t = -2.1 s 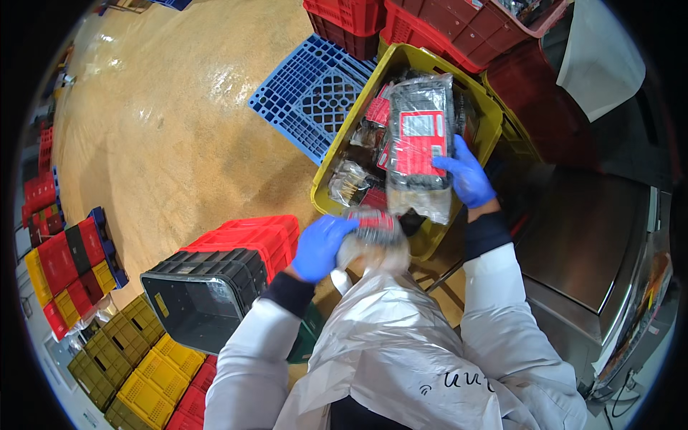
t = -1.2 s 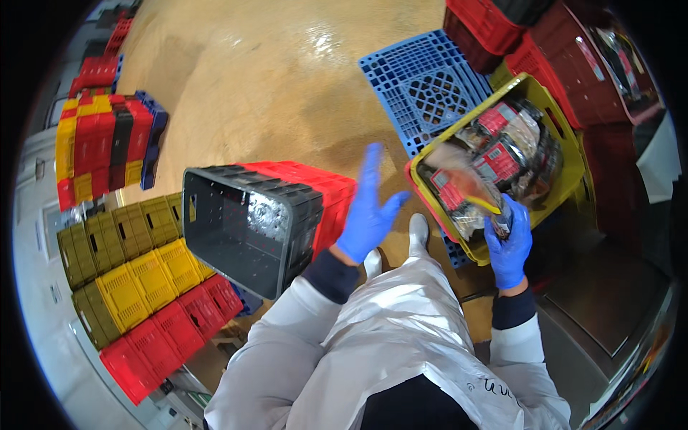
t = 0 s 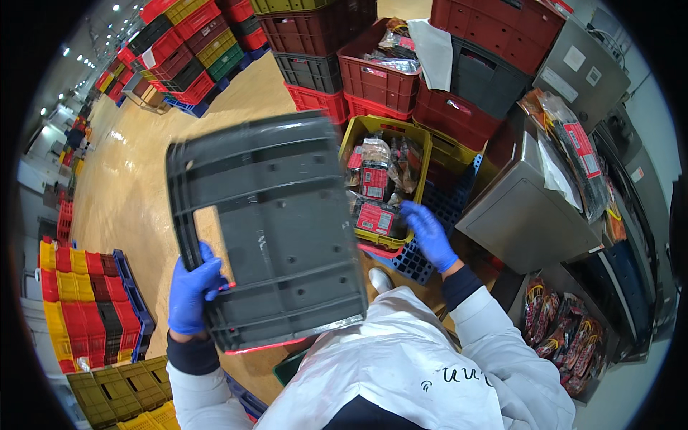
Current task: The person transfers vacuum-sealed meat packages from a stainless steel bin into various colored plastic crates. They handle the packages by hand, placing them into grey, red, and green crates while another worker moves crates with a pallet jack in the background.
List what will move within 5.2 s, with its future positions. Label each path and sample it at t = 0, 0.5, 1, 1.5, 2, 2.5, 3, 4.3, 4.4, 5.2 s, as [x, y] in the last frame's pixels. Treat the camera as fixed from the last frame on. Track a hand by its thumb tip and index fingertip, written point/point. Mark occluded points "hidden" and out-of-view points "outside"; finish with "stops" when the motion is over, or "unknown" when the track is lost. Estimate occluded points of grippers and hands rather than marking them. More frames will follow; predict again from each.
dark grey plastic crate: [267, 228] [372, 155] [377, 147] [381, 151] stops
left hand: [217, 260]/[211, 258] [349, 235]/[354, 228] [350, 218]/[356, 216] [346, 234]/[352, 222] [282, 266]/[273, 245] [283, 254]/[277, 232] [309, 238]/[307, 205] [323, 233]/[327, 211] stops
right hand: [411, 219]/[404, 205] [432, 193]/[434, 182] [416, 205]/[421, 180] [475, 20]/outside outside [529, 2]/outside [481, 242]/[480, 216] [463, 266]/[456, 250] [460, 268]/[453, 252] [455, 271]/[447, 254]

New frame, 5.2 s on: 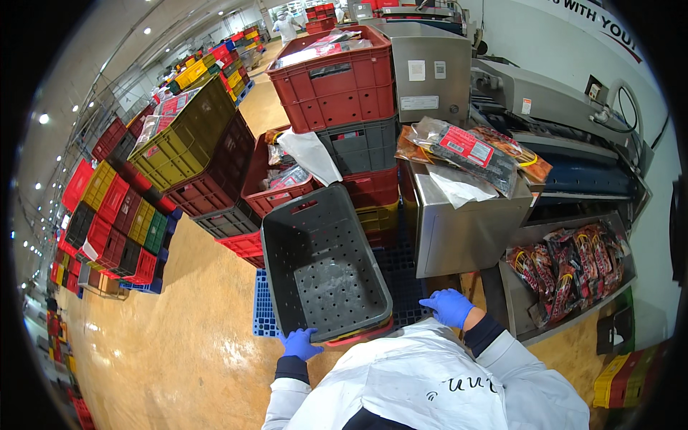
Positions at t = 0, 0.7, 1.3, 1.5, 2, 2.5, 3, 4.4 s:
right hand: [437, 311]/[422, 304] [430, 312]/[416, 306] [346, 38]/[326, 28] [364, 258]/[345, 260] [425, 229]/[414, 206] [417, 231]/[410, 208] unknown

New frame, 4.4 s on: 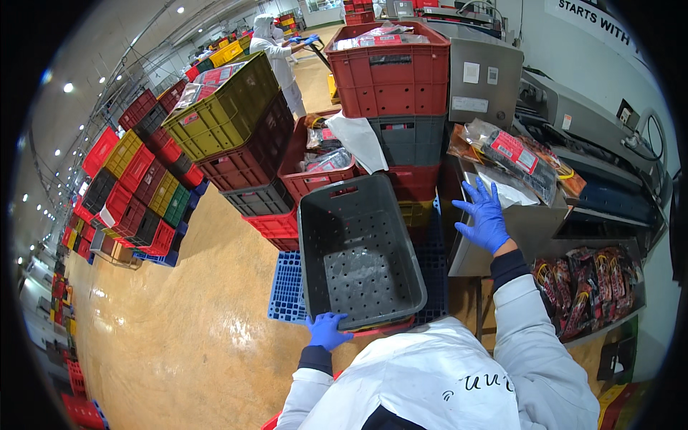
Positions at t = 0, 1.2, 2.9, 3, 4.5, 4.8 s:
bunch of vacuum-sealed meat packages: hidden hidden [561, 318] [561, 319] [563, 309] [572, 298]
left hand: [352, 337]/[344, 317] [414, 365]/[415, 344] [562, 316]/[552, 311] [562, 317]/[552, 312] [563, 306]/[553, 302] [568, 303]/[555, 297]
right hand: [459, 226]/[456, 203] [523, 369]/[518, 360] [595, 277]/[601, 274] [595, 279]/[600, 275] [618, 294]/[616, 291] [584, 321]/[581, 319]

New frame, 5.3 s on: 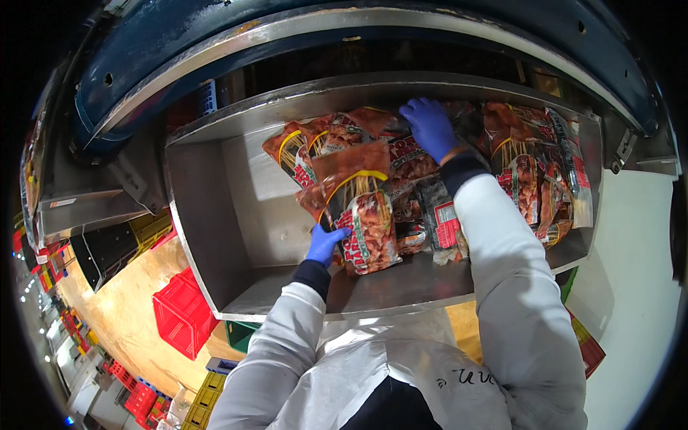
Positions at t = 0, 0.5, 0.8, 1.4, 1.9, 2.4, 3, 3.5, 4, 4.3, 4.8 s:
dark grey plastic crate: [103, 254] [103, 254] [103, 254] [103, 254] [103, 254] [103, 254] [103, 254] [103, 254] [103, 254] [83, 241] [98, 246]
bunch of vacuum-sealed meat packages: [355, 210] [330, 215] [303, 229] [215, 277] [180, 368] [174, 386] [131, 360] [69, 303] [87, 247] stops
vacuum-sealed meat skewer package: hidden [407, 163] [398, 165] [421, 138] [287, 243] [111, 277] [79, 200] [86, 203] stops
left hand: [347, 231]/[341, 214] [320, 236]/[316, 221] [295, 249]/[292, 229] [221, 318]/[214, 295] [192, 382]/[184, 367] [185, 396]/[177, 386] [143, 373]/[139, 365] [80, 310]/[77, 296] [109, 282]/[103, 273] [120, 285]/[116, 281] [115, 291]/[111, 285]
right hand: [413, 123]/[403, 113] [404, 197]/[410, 186] [400, 170]/[387, 172] [426, 147]/[418, 145] [307, 273]/[296, 251] [123, 308]/[108, 285] [91, 216]/[81, 206] [78, 318]/[59, 301] [107, 274]/[98, 260] [123, 280]/[122, 274] [116, 294]/[104, 286]

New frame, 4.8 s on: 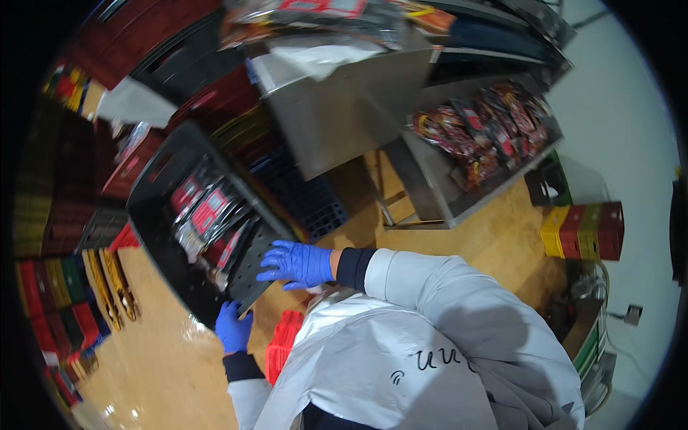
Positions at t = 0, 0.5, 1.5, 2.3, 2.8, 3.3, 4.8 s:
bunch of vacuum-sealed meat packages: [441, 128] [441, 128] [432, 142] [417, 145] [426, 152] [273, 387] hidden
vacuum-sealed meat package with red label: hidden [468, 123] [468, 123] [448, 144] [470, 156] [285, 225] hidden
left hand: [249, 313]/[240, 305] [394, 210]/[384, 188] [430, 147]/[424, 147] [429, 152]/[424, 152] [440, 168]/[427, 159] [294, 383]/[261, 385] [455, 175]/[449, 161]
right hand: [289, 284]/[267, 273] [477, 170]/[473, 167] [506, 111]/[507, 105] [453, 140]/[455, 128] [479, 155]/[469, 145] [300, 202]/[254, 170] [468, 161]/[462, 157]

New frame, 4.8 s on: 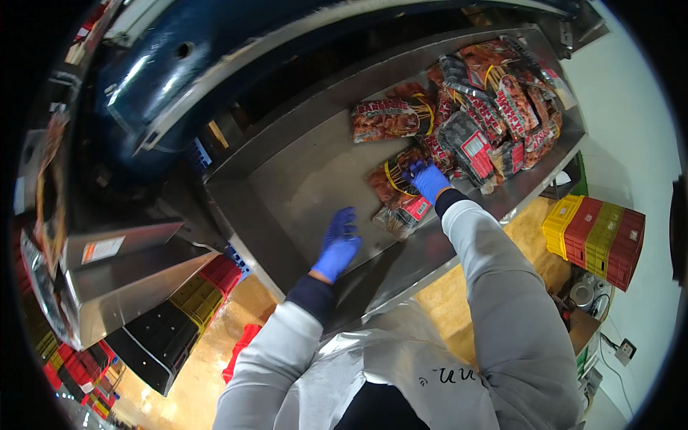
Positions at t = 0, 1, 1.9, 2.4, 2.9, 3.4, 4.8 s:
bunch of vacuum-sealed meat packages: [400, 177] [335, 200] [341, 211] [331, 207] [227, 361] outside [124, 352]
vacuum-sealed meat packages with red labels: hidden [410, 103] [404, 132] [421, 205] [374, 230] [130, 416] hidden
white paper sheet: [71, 324] [71, 324] [71, 324] [71, 324] [71, 324] [71, 324] [59, 256]
left hand: [356, 243]/[351, 217] [330, 218]/[322, 206] [338, 215]/[330, 213] [331, 222]/[324, 209] [249, 381]/[240, 370] outside [174, 394]/[167, 389]
right hand: [413, 178]/[404, 171] [385, 135]/[363, 128] [413, 136]/[411, 125] [424, 206]/[400, 194] [403, 227]/[388, 212] [132, 408]/[101, 383] [58, 259]/[54, 234]

